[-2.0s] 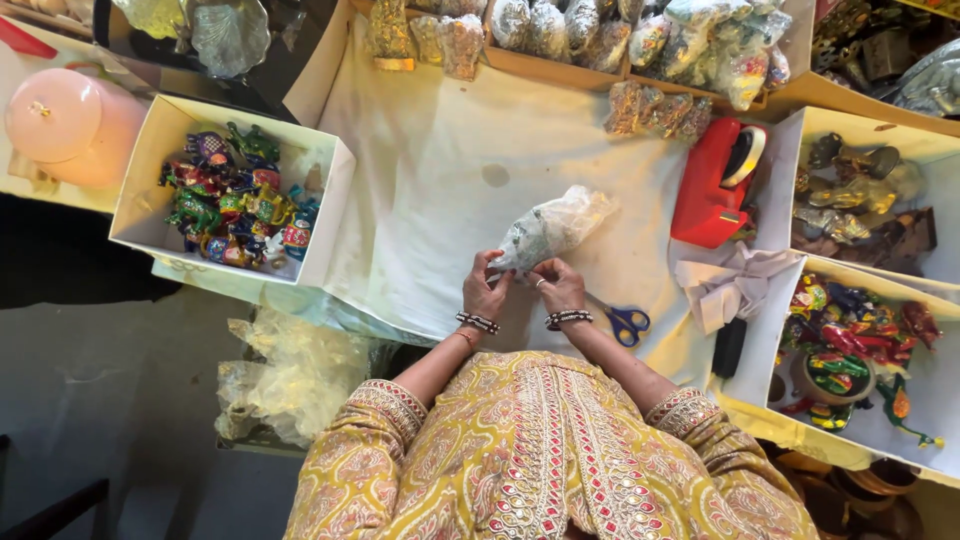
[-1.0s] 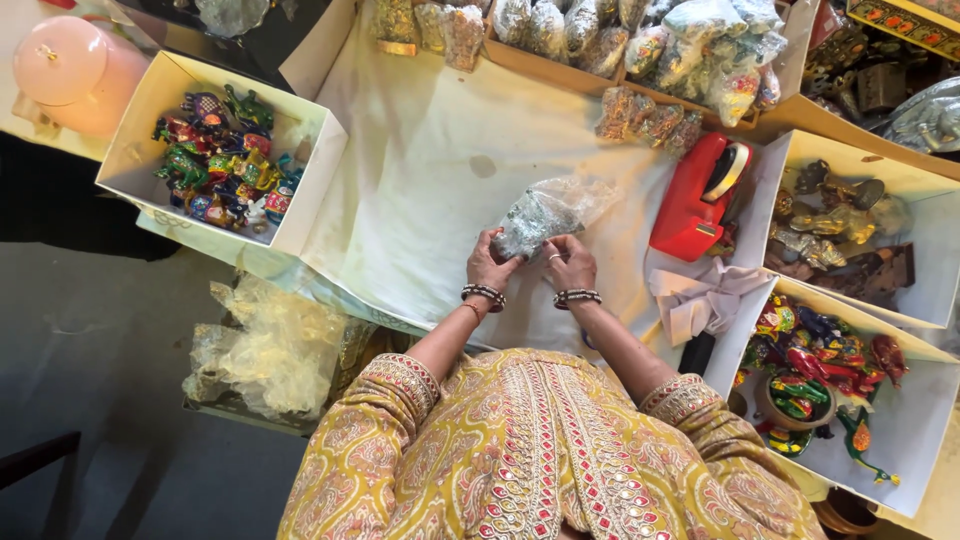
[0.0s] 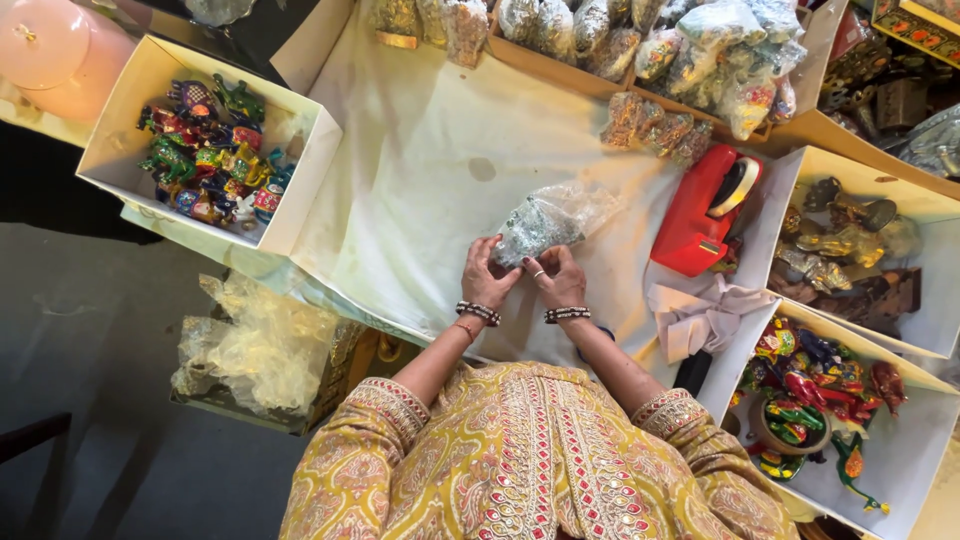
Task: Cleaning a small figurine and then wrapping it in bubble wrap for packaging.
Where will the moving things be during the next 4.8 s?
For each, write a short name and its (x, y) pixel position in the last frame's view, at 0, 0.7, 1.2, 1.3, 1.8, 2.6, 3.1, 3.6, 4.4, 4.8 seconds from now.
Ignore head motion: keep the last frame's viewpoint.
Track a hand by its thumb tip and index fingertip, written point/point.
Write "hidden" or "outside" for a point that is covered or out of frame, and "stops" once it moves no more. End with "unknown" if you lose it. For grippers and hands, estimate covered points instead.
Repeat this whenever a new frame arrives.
bubble-wrapped animal figurine: (543, 224) (555, 227) (528, 262) (516, 259) (501, 251) (522, 262) (529, 285) (527, 297) (537, 292) (537, 292)
left hand: (519, 269)/(497, 237) (527, 264)/(529, 242) (530, 256)/(529, 244) (512, 249)/(509, 242) (500, 276)/(490, 235) (503, 268)/(504, 248) (524, 258)/(532, 243) (529, 269)/(540, 242) (527, 266)/(532, 254) (526, 267)/(530, 256)
right hand: (527, 261)/(544, 260) (552, 265)/(557, 266) (553, 270)/(549, 274) (541, 269)/(539, 273) (512, 270)/(514, 274) (511, 275)/(524, 231) (535, 258)/(553, 240) (544, 276)/(544, 251) (716, 258)/(720, 248) (710, 226)/(709, 231)

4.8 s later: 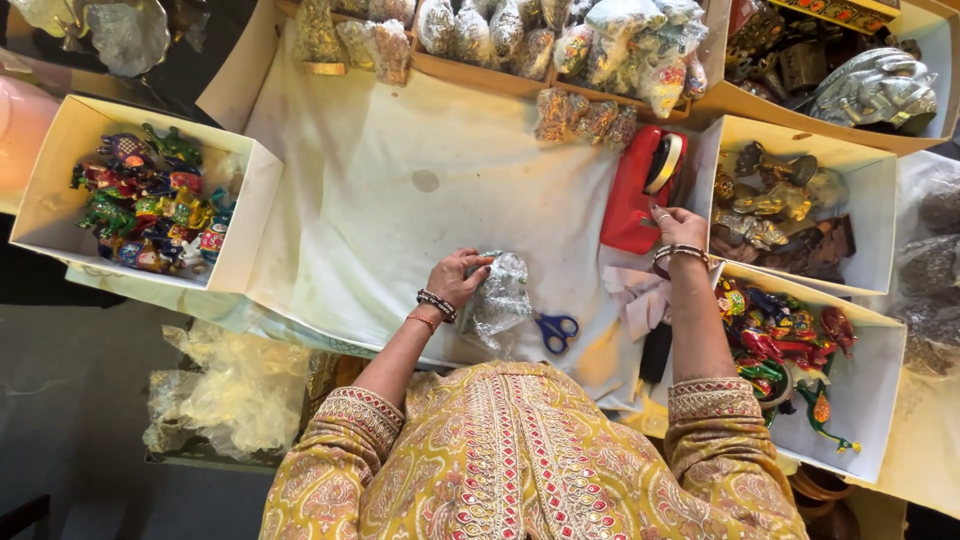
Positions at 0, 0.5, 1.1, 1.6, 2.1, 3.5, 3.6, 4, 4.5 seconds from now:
bubble-wrapped animal figurine: (501, 293) (502, 280) (493, 256) (494, 254) (496, 249) (497, 274) (495, 274) (500, 275) (472, 235)
left hand: (487, 270)/(490, 258) (486, 251)/(487, 240) (469, 216)/(468, 209) (469, 216)/(468, 209) (479, 225)/(477, 213) (483, 240)/(468, 223) (484, 241)/(469, 224) (480, 242)/(462, 213) (455, 272)/(413, 266)
right hand: (656, 205)/(656, 210) (673, 195)/(671, 199) (661, 216)/(658, 223) (653, 233)/(652, 242) (590, 236)/(589, 241) (487, 237)/(515, 237) (485, 237)/(511, 238) (543, 250)/(544, 255) (535, 267)/(536, 272)

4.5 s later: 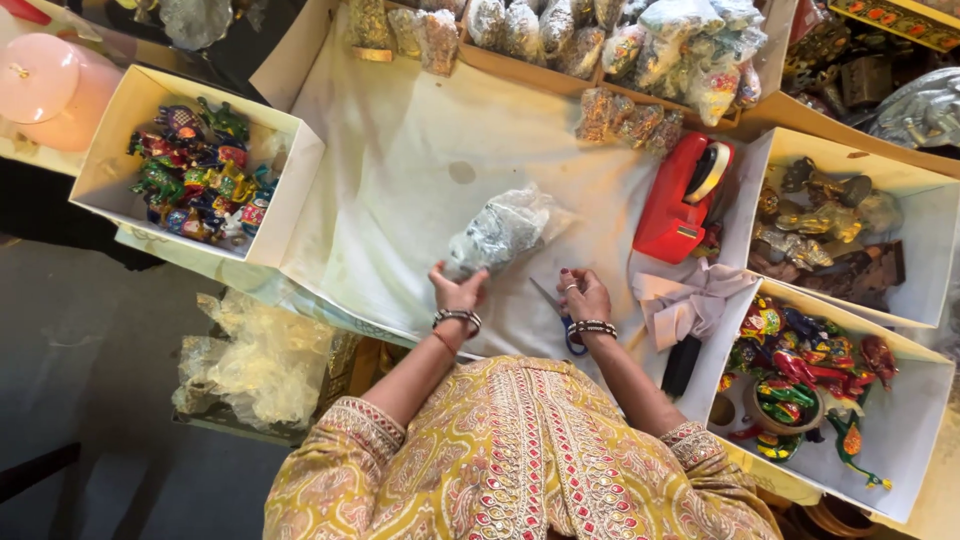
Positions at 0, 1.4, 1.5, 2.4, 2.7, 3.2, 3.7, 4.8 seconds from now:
bubble-wrapped animal figurine: (502, 233) (499, 244) (500, 243) (502, 251) (501, 248) (502, 250) stops
left hand: (483, 268)/(442, 259) (510, 223)/(488, 203) (509, 222)/(504, 209) (513, 274)/(503, 251) (511, 275)/(509, 252) (510, 272)/(509, 255) (508, 271)/(509, 256) (510, 272)/(513, 263)
right hand: (564, 270)/(564, 275) (515, 223)/(516, 214) (522, 224)/(522, 216) (523, 268)/(515, 254) (521, 285)/(510, 262) (529, 265)/(530, 259) (517, 275)/(515, 261) (522, 271)/(520, 267)

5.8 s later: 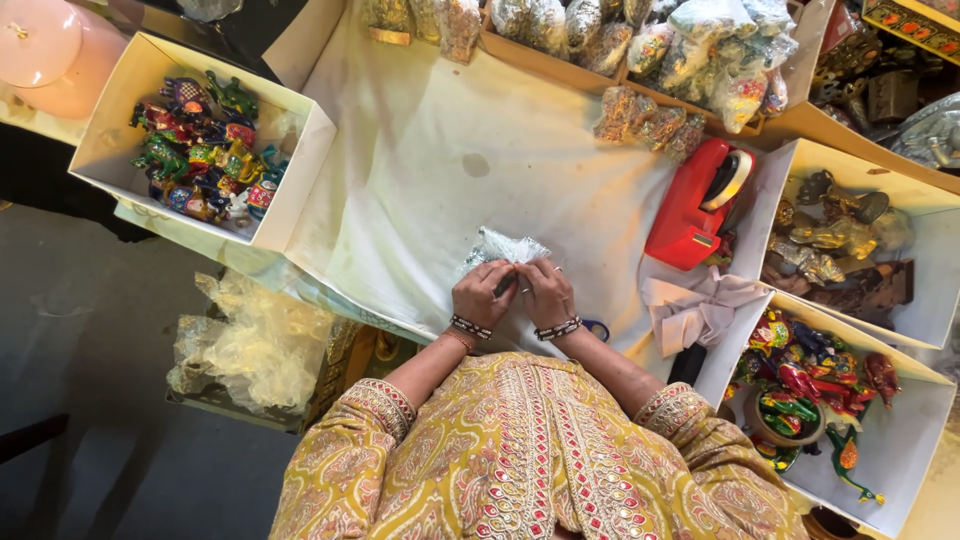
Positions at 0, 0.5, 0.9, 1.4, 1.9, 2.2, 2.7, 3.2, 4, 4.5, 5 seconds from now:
right hand: (524, 277)/(517, 266) (529, 282)/(524, 273) (530, 271)/(530, 266) (527, 268)/(526, 263) (520, 308)/(519, 271) (514, 313)/(523, 267) (543, 290)/(539, 277) (533, 304)/(519, 271) (687, 235)/(686, 229) (714, 220)/(720, 230) (721, 235)/(717, 242)

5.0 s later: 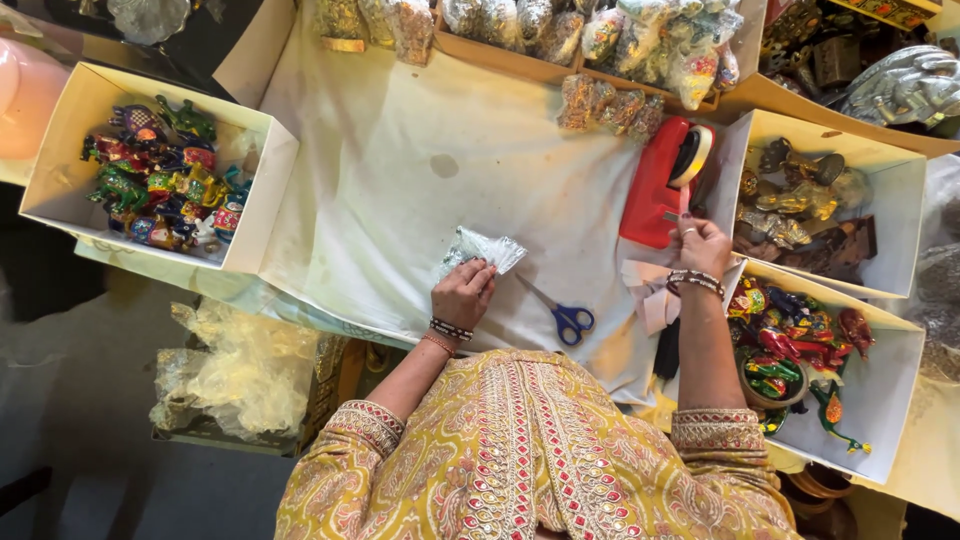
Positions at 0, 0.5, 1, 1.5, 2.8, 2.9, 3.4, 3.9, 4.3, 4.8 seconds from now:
bubble-wrapped animal figurine: (483, 252) (483, 252) (481, 252) (475, 251) (482, 254) (482, 250) (478, 249) (486, 250) (503, 265) (450, 253)
left hand: (491, 277)/(492, 268) (491, 276)/(492, 267) (492, 277)/(493, 268) (490, 278)/(486, 274) (488, 283)/(486, 260) (493, 285)/(485, 260) (477, 281)/(474, 251) (458, 243)/(480, 239) (485, 265)/(493, 257) (430, 256)/(432, 252)
right hand: (685, 213)/(682, 220) (670, 229)/(667, 240) (566, 268)/(558, 261) (492, 264)/(500, 272) (499, 275)/(510, 278) (499, 274)/(509, 276) (524, 272)/(524, 276) (531, 264)/(524, 246) (537, 270)/(528, 270) (542, 274)/(534, 275)

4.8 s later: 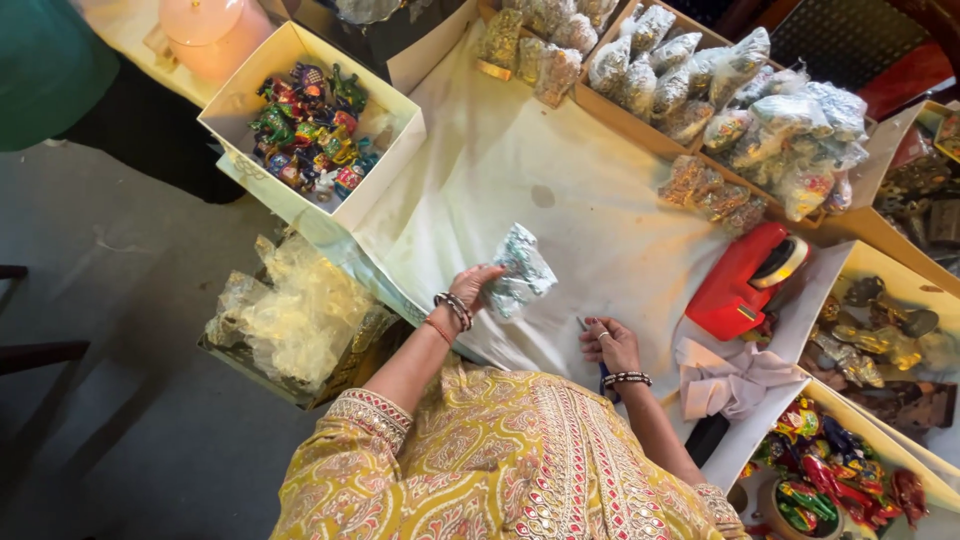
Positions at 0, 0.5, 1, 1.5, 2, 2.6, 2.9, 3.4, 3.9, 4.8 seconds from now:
bubble-wrapped animal figurine: (519, 272) (526, 269) (531, 280) (536, 302) (596, 298) (772, 181) (829, 105) (830, 107) (842, 105) (842, 105)
left hand: (500, 268)/(502, 265) (507, 263)/(510, 263) (515, 271)/(522, 267) (537, 289)/(552, 282) (554, 249)/(566, 211) (556, 245)/(566, 211) (555, 247)/(565, 212) (554, 247)/(564, 213) (559, 247)/(569, 215) (547, 254)/(558, 226)
right hand: (596, 322)/(587, 321) (595, 322)/(586, 320) (602, 315)/(595, 312) (572, 314)/(570, 302) (627, 331)/(628, 325) (782, 229)/(795, 224) (832, 134)/(852, 137) (813, 131)/(838, 141) (660, 313)/(671, 316) (638, 366)/(664, 351)

